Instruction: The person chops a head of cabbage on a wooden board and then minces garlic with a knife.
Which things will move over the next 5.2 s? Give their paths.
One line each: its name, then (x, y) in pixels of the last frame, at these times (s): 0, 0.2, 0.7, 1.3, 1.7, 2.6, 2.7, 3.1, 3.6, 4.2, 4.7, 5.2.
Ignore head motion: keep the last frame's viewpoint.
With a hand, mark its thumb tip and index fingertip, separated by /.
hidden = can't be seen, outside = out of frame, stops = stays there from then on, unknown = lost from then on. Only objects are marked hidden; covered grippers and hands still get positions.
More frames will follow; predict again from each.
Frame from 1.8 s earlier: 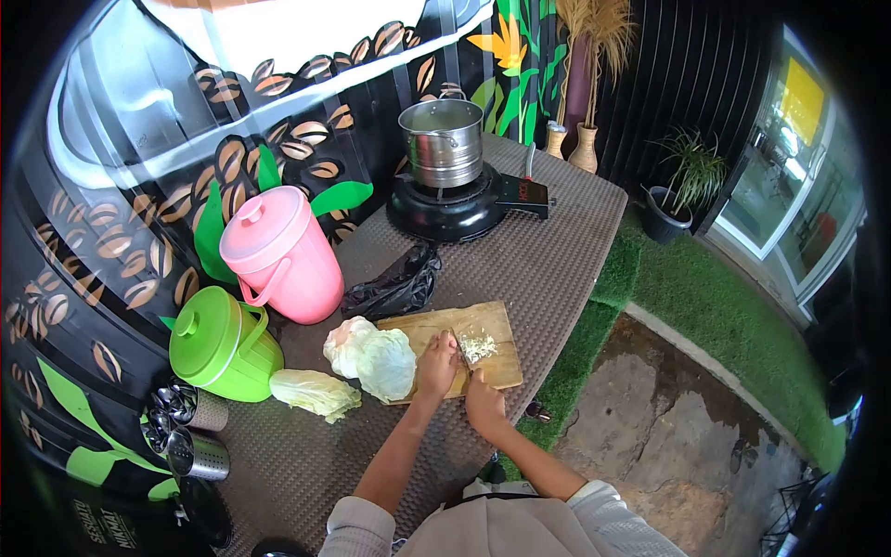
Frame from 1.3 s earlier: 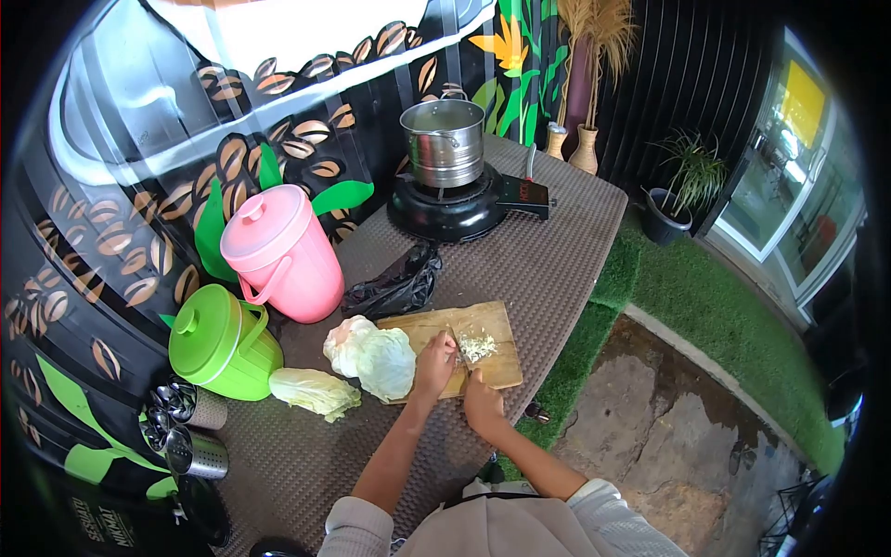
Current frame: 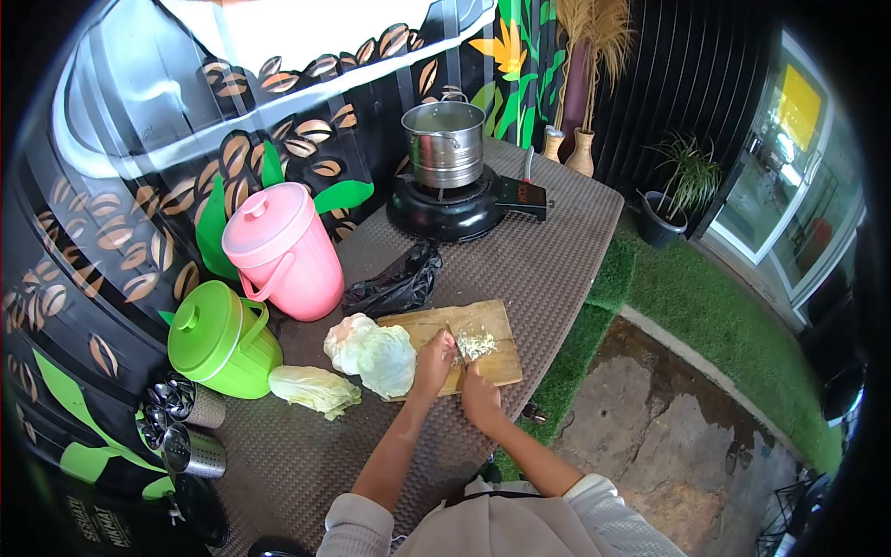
left hand: (454, 352)/(450, 344) (452, 352)/(452, 342) (442, 368)/(454, 342) (458, 361)/(453, 344) (459, 364)/(449, 339) (463, 364)/(452, 347) (462, 364)/(452, 348) (459, 364)/(456, 353) (459, 364)/(456, 355) (457, 363)/(456, 356) stops

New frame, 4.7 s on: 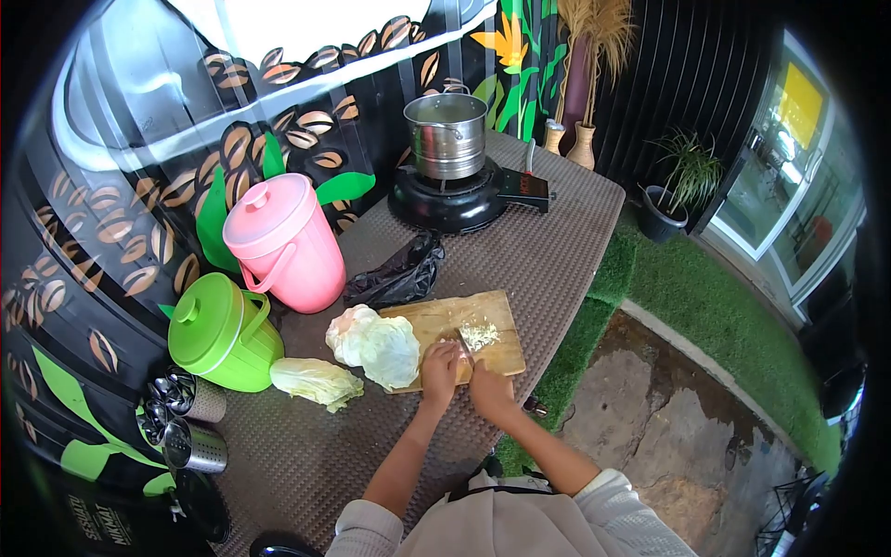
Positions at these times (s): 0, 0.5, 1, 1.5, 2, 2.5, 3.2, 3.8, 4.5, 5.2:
left hand: (458, 354)/(457, 346) (455, 353)/(458, 345) (452, 352)/(456, 346) (457, 355)/(457, 346) (456, 354)/(457, 347) (455, 354)/(457, 347) (458, 356)/(456, 348) (452, 352)/(458, 338) (450, 349)/(451, 341) (439, 365)/(452, 349)

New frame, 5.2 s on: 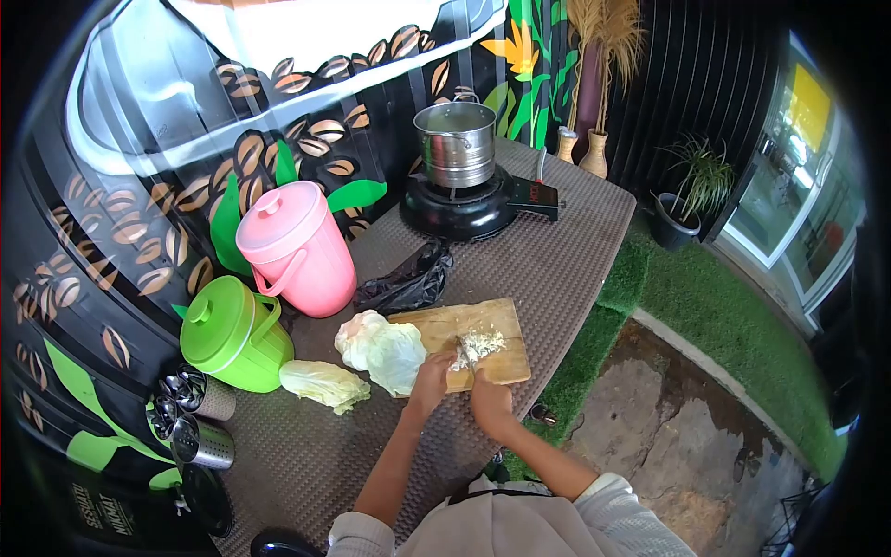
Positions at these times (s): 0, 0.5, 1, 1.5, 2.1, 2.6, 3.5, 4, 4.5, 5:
right hand: (477, 392)/(483, 383) (477, 390)/(483, 380) (474, 389)/(479, 383) (475, 395)/(480, 387) (472, 385)/(479, 380) (471, 378)/(474, 374) (469, 382)/(475, 371) (468, 378)/(473, 370) stops

